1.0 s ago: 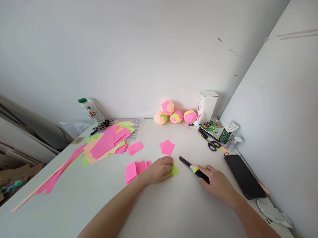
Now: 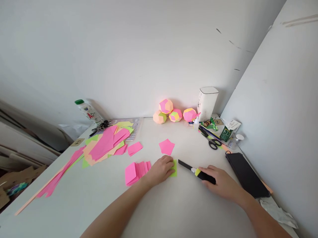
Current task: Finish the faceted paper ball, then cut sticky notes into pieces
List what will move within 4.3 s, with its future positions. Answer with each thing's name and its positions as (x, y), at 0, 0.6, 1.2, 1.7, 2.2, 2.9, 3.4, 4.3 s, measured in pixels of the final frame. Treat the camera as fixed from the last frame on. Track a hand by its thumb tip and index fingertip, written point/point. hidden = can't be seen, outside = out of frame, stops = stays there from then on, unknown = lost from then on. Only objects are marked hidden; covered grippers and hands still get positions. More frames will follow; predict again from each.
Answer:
black and yellow utility knife: (198, 173) (197, 184) (197, 184) (197, 183) (197, 184) (196, 183) (196, 181) (196, 184)
left hand: (173, 168)/(173, 170) (170, 166)/(176, 167) (170, 172)/(175, 166) (172, 180)/(174, 168) (171, 178)/(172, 170) (171, 172)/(170, 175) stops
right hand: (205, 180)/(197, 168) (209, 192)/(195, 181) (209, 191)/(195, 180) (208, 190)/(195, 179) (208, 192)/(195, 180) (207, 191)/(195, 178) (206, 190)/(195, 177) (206, 193)/(197, 179)

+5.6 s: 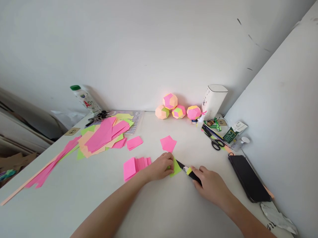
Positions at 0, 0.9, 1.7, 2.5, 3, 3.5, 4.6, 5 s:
black and yellow utility knife: (189, 171) (188, 169) (193, 177) (200, 184) (201, 185) (200, 182) stops
left hand: (171, 171)/(172, 174) (171, 171)/(171, 173) (170, 164)/(171, 166) (172, 166)/(173, 170) (174, 169)/(173, 171) (176, 178)/(172, 172) (173, 172)/(170, 172) (174, 173)/(171, 173)
right hand: (197, 180)/(191, 168) (195, 178)/(191, 165) (202, 187)/(194, 172) (211, 192)/(198, 178) stops

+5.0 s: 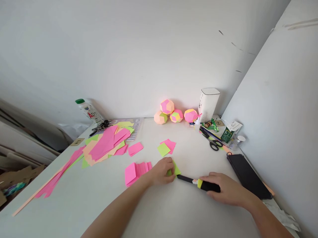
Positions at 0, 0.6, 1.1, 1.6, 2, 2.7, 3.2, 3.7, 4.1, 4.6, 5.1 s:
black and yellow utility knife: (199, 183) (199, 183) (199, 183) (196, 180) (194, 179) (190, 173) (187, 170) (188, 171) (194, 179) (194, 180) (197, 185)
left hand: (173, 176)/(171, 176) (174, 177)/(171, 175) (174, 177)/(170, 177) (174, 177)/(170, 178) (175, 177)/(169, 178) (175, 177)/(169, 178) (174, 177)/(170, 178) (176, 178)/(170, 177) (175, 179)/(172, 171) (160, 151)/(162, 152) (171, 169)/(173, 172)
right hand: (211, 192)/(198, 179) (211, 192)/(199, 178) (209, 191)/(198, 178) (206, 189)/(196, 176) (204, 187)/(195, 174) (198, 181)/(191, 168) (194, 177)/(188, 165) (195, 178)/(189, 166) (202, 187)/(193, 174) (204, 190)/(194, 176) (209, 193)/(196, 179)

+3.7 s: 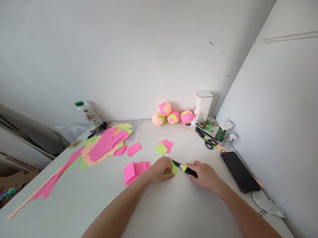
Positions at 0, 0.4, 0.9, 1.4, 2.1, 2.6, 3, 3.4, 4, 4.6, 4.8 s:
black and yellow utility knife: (185, 169) (190, 175) (190, 177) (193, 181) (194, 177) (194, 178) (193, 178) (194, 178) (195, 180) stops
left hand: (173, 175)/(168, 174) (173, 176)/(170, 169) (158, 150)/(159, 151) (168, 167)/(171, 170) (173, 172)/(169, 169) (174, 177)/(167, 173) (172, 176)/(167, 172) (172, 176)/(168, 173) (169, 173)/(166, 173) (169, 169)/(165, 169) (167, 162)/(164, 164)
right hand: (191, 175)/(186, 164) (198, 182)/(189, 171) (200, 185)/(190, 173) (204, 188)/(192, 176) (202, 184)/(192, 173) (203, 184)/(192, 173) (203, 185)/(192, 174) (203, 185)/(192, 174) (206, 187)/(193, 177) stops

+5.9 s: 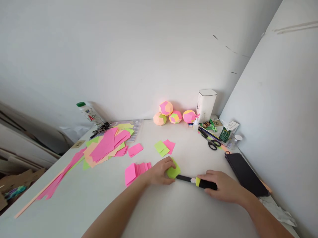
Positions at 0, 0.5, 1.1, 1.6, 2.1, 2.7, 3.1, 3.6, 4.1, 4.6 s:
black and yellow utility knife: (197, 182) (196, 180) (196, 180) (196, 180) (196, 180) (196, 181) (196, 181) (195, 180) (195, 181) (204, 190)
folded green sticky note: (173, 171) (169, 157) (165, 144) stops
small green paper piece: (160, 146) (160, 146) (160, 146) (160, 146) (154, 136) (161, 139) (166, 142) stops
folded pink sticky note: (130, 174) (130, 174) (130, 174) (130, 174) (130, 174) (130, 174) (130, 174) (128, 171) (126, 168) (171, 171)
left hand: (172, 181)/(175, 171) (164, 160)/(168, 160) (157, 152)/(162, 148) (137, 170)/(138, 159) (155, 140)/(153, 134) (152, 139)/(154, 133) (166, 153)/(169, 144) (132, 181)/(133, 160) (129, 175)/(131, 158) (164, 175)/(178, 157)
right hand: (209, 189)/(196, 177) (206, 187)/(195, 175) (208, 188)/(195, 176) (207, 188)/(195, 176) (207, 188)/(195, 176) (209, 189)/(195, 177) (208, 189)/(195, 177) (206, 187)/(194, 175) (206, 188)/(195, 176) (216, 196)/(202, 186)

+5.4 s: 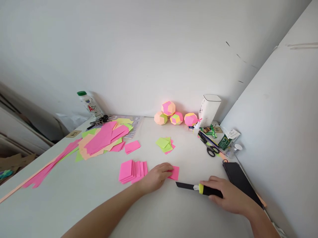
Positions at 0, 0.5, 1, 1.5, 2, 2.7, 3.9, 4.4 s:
left hand: (167, 174)/(175, 178) (171, 182)/(178, 171) (172, 180)/(178, 171) (172, 181)/(178, 174) (172, 182)/(176, 180) (171, 181)/(175, 184) (171, 181)/(172, 181) (172, 181)/(172, 180)
right hand: (212, 196)/(199, 183) (211, 195)/(198, 182) (211, 195)/(198, 183) (209, 193)/(197, 181) (208, 194)/(196, 181) (209, 201)/(196, 185) (208, 202)/(196, 187) (205, 198)/(195, 185)

